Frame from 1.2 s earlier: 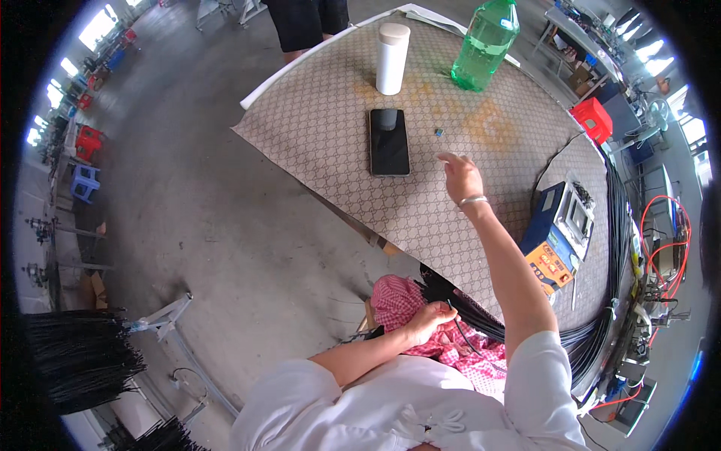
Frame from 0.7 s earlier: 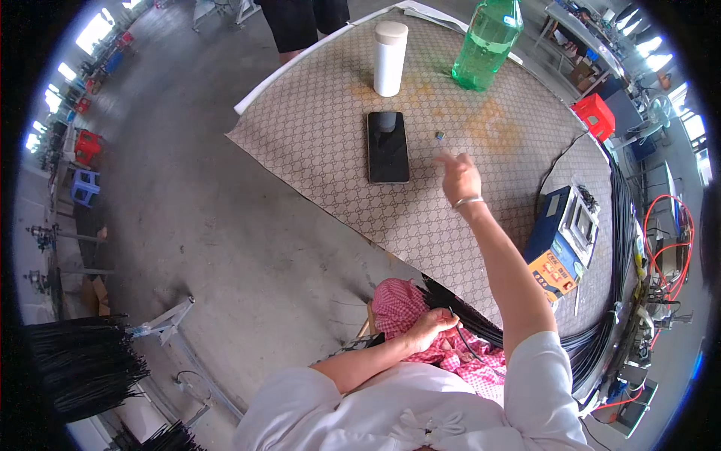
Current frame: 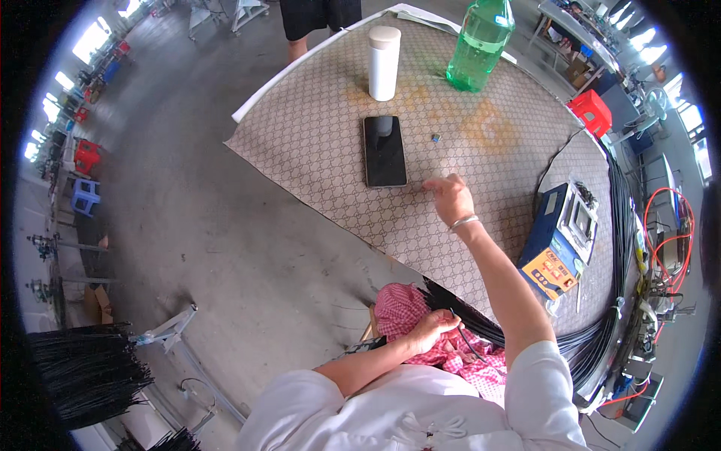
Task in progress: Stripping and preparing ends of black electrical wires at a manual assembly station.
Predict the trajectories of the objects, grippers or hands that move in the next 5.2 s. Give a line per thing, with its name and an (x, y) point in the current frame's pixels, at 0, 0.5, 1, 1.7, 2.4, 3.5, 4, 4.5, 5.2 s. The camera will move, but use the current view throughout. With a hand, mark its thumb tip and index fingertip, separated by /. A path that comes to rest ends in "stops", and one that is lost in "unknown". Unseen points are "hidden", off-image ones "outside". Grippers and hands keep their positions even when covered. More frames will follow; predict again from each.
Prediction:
short black wire: (463, 338) (463, 337) (467, 334) (469, 335) (501, 345) (563, 320) (562, 313) (563, 314) (562, 306)
left hand: (456, 320)/(455, 322) (458, 318)/(456, 321) (463, 327)/(462, 327) (464, 337)/(469, 337) (460, 359)/(462, 353) (480, 386)/(487, 376) (480, 365)/(482, 362) stops
right hand: (441, 189)/(430, 182) (459, 296)/(458, 289) (464, 343)/(470, 340) (465, 343)/(471, 341) (499, 354)/(505, 349) (565, 331)/(567, 327) (566, 321)/(565, 320) (569, 324)/(568, 321) (571, 308)/(569, 308)

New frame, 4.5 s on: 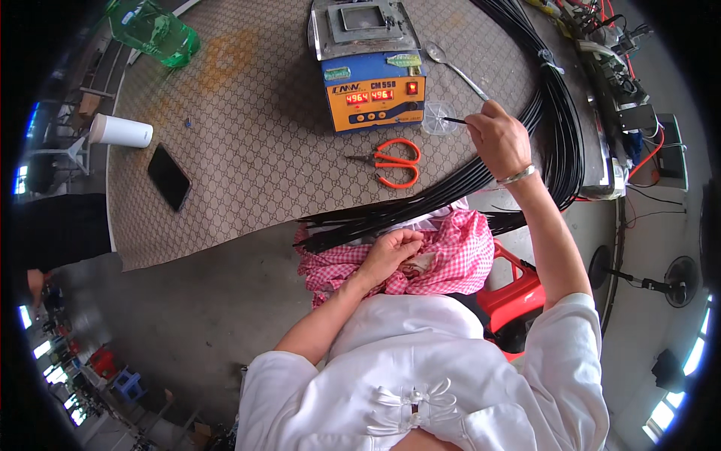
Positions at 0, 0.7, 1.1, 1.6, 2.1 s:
short black wire: (460, 122) (453, 114) (469, 104) (408, 15) (386, 18)
right hand: (478, 127)/(474, 124) (466, 107)/(465, 108) (488, 100)/(486, 103) (424, 12)/(421, 9) (395, 11)/(397, 12)

